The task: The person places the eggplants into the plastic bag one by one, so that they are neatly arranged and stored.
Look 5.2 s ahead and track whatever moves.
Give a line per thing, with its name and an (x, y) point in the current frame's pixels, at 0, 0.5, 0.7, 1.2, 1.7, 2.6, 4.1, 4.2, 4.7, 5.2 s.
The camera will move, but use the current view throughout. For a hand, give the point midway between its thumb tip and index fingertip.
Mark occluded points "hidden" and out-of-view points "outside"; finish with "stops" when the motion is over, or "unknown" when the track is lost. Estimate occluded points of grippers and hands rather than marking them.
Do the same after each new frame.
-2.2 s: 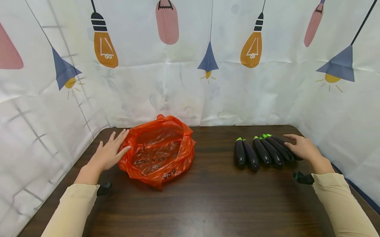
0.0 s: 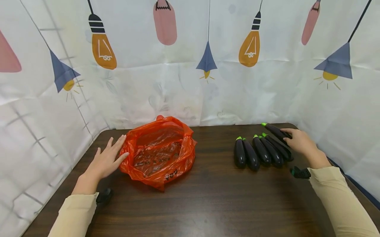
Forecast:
dark purple eggplant: (279, 134) (268, 129) (260, 127) (245, 127) (232, 126) (210, 127) (169, 134) (167, 135) (157, 139) (153, 142)
right hand: (278, 135) (267, 130) (260, 128) (244, 127) (232, 127) (208, 129) (168, 135) (165, 137) (155, 140) (150, 144)

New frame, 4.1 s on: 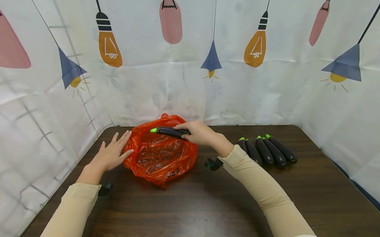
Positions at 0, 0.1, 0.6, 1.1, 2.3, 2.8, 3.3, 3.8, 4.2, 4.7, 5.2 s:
dark purple eggplant: (172, 133) (170, 134) (161, 137) (156, 140) (157, 154) (158, 157) stops
right hand: (171, 134) (168, 135) (158, 139) (153, 142) (154, 155) (154, 157) (154, 159) (154, 159) (153, 159) (153, 154) (157, 146)

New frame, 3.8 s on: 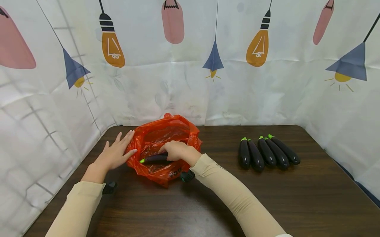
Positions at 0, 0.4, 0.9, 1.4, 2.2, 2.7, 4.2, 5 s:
right hand: (156, 159) (155, 159) (155, 153) (159, 145) (186, 134) (214, 134) (273, 134) (280, 139)

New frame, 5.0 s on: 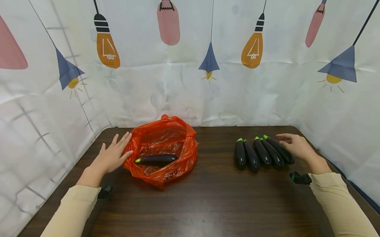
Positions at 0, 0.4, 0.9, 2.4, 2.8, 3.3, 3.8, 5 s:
dark purple eggplant: (280, 149) (280, 149) (280, 150) (283, 148) (286, 147) (287, 143) (281, 141) (261, 137)
right hand: (275, 139) (275, 142) (276, 145) (279, 146) (283, 145) (283, 140) (276, 137) (257, 137)

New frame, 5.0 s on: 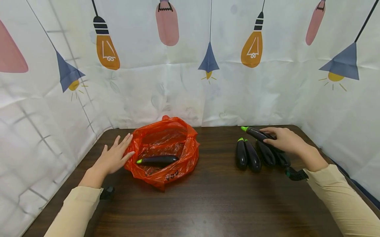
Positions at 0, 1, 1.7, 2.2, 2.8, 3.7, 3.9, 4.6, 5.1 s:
dark purple eggplant: (262, 137) (239, 141) (223, 143) (211, 143) (191, 140) (166, 138) (161, 141) (159, 145) (161, 149)
right hand: (258, 136) (237, 143) (220, 145) (207, 145) (187, 142) (161, 140) (157, 142) (152, 146) (153, 150)

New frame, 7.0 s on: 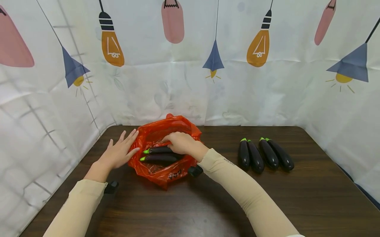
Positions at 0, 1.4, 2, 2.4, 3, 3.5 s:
right hand: (158, 145) (188, 139) (217, 136) (236, 134) (255, 132) (265, 135)

